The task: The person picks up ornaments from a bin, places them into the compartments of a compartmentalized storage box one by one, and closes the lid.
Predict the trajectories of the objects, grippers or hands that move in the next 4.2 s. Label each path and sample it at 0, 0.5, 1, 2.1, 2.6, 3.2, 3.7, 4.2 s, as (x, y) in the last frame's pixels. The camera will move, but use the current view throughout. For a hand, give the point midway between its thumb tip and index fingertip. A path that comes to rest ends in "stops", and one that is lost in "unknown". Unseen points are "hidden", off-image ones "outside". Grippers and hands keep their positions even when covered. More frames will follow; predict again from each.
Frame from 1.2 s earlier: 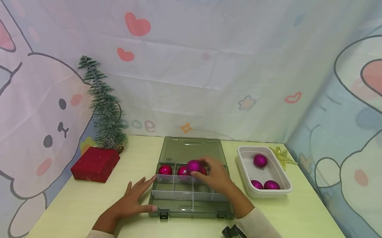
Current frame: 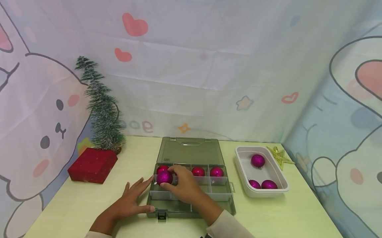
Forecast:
purple ball ornament: (165, 178) (163, 182) (162, 186) stops
right hand: (165, 174) (164, 177) (163, 179) (187, 169) (204, 165) (234, 162) (245, 166) (246, 173)

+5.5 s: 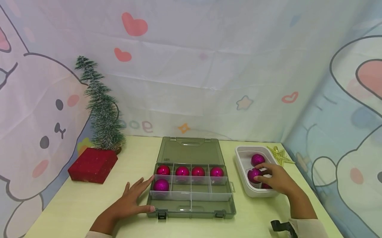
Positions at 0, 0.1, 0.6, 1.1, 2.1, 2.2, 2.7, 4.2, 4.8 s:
purple ball ornament: (255, 176) (255, 173) (254, 166) (245, 163) (216, 168) (212, 168) (196, 170) (182, 183) (182, 186)
right hand: (249, 171) (250, 169) (249, 163) (240, 161) (213, 165) (208, 166) (192, 167) (180, 179) (182, 179)

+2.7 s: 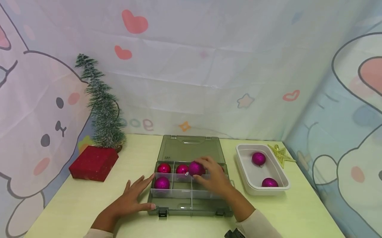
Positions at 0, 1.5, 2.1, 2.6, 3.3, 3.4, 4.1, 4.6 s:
purple ball ornament: (196, 169) (183, 182) stops
right hand: (192, 166) (181, 177) (182, 177) (199, 166) (226, 158) (230, 157) (247, 153) (249, 153)

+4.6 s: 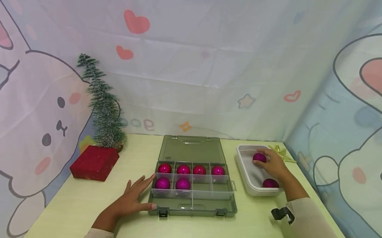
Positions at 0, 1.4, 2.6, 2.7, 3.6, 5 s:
purple ball ornament: (260, 159) (257, 165) (255, 158) (255, 157) (239, 160) (210, 173)
right hand: (249, 154) (250, 161) (250, 154) (251, 153) (236, 158) (208, 167)

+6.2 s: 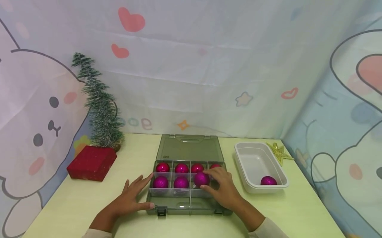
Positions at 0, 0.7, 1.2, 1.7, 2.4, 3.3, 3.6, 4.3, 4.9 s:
purple ball ornament: (269, 182) (269, 182) (269, 182) (269, 182) (269, 182) (269, 182) (269, 182) (267, 181) (260, 173)
right hand: (200, 176) (200, 178) (200, 179) (205, 173) (232, 165) (254, 165) (254, 168) (254, 173) (252, 164)

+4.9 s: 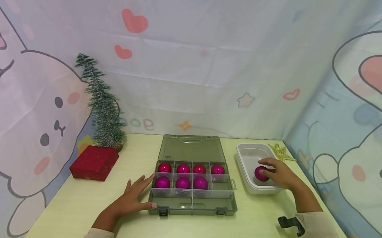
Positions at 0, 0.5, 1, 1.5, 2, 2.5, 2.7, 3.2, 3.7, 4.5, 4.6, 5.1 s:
purple ball ornament: (262, 174) (260, 170) (259, 165) (259, 161) (247, 165) (235, 170) (231, 173) (224, 178) (223, 180) (221, 183) stops
right hand: (254, 165) (252, 163) (250, 164) (250, 159) (242, 161) (231, 166) (226, 169) (220, 173) (219, 175) (217, 178) (217, 178) (217, 175)

